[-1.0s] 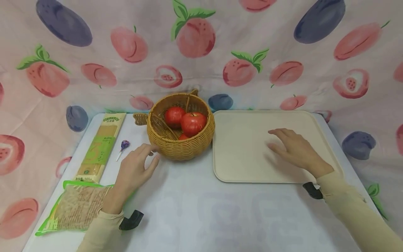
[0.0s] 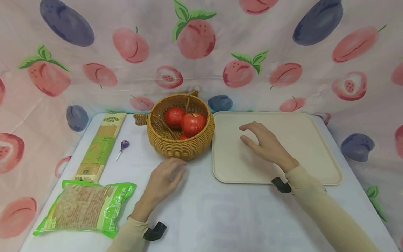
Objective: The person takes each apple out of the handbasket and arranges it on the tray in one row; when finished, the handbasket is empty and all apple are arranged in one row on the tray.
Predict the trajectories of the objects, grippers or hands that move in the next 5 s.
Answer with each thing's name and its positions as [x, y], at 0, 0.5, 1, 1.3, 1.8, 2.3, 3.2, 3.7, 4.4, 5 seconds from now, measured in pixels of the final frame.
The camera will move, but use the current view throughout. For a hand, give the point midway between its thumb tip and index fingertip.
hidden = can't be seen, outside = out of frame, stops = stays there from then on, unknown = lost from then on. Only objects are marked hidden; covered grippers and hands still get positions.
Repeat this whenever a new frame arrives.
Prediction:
red apple: [193, 124] [193, 124] [193, 124] [193, 124] [192, 124] [189, 124] [191, 118] [194, 118] [206, 117] [219, 118]
left hand: [187, 167] [211, 178] [218, 181] stops
right hand: [241, 134] [220, 127] [204, 121] [195, 118] [192, 119] [188, 121] [192, 116] [197, 115] [213, 116] [223, 118]

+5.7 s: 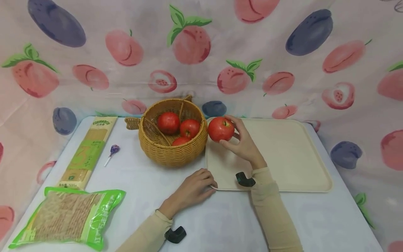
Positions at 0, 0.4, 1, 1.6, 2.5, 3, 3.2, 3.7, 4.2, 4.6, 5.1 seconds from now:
red apple: [221, 130] [226, 134] [227, 138] stops
right hand: [223, 129] [226, 133] [227, 138] [227, 139] [230, 134] [231, 127] [227, 127] [216, 125] [206, 127] [197, 128] [194, 128]

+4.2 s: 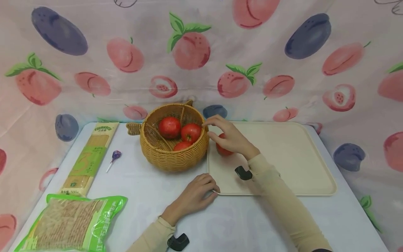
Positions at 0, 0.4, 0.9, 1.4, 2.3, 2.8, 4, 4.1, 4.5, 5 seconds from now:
red apple: [191, 134] [191, 134] [191, 134] [191, 134] [189, 132] [189, 133] [180, 129] [179, 127] [181, 122] [187, 121]
right hand: [207, 131] [198, 132] [195, 132] [189, 133] [187, 132] [185, 133] [176, 129] [175, 127] [176, 121] [182, 119]

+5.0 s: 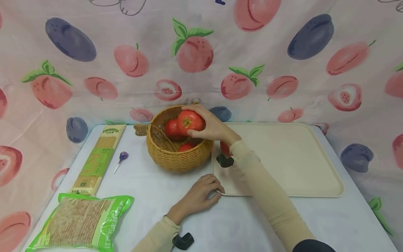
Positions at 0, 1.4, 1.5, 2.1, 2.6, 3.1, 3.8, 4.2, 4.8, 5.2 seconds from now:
red apple: [191, 122] [215, 122] [217, 122] [225, 126] [234, 131] [244, 135] [254, 138] [255, 139] [256, 144] [255, 145]
right hand: [186, 120] [215, 117] [216, 117] [225, 121] [233, 126] [243, 129] [254, 133] [257, 135] [258, 139] [258, 140]

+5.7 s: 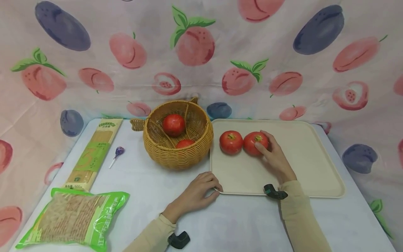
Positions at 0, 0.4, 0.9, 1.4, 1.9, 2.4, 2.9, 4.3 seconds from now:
right hand: [259, 137] [262, 133] [255, 131] [242, 130] [228, 130] [208, 130] [195, 133] [185, 143]

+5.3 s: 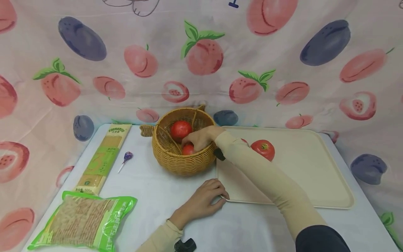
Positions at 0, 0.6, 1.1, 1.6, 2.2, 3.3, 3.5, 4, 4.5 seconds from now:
red apple: [190, 149] [185, 144] [187, 138] [191, 132] [205, 130] [231, 131] [236, 132] [248, 135] [259, 140]
right hand: [188, 151] [181, 145] [181, 137] [189, 130] [205, 126] [233, 129] [239, 129] [250, 133] [260, 138]

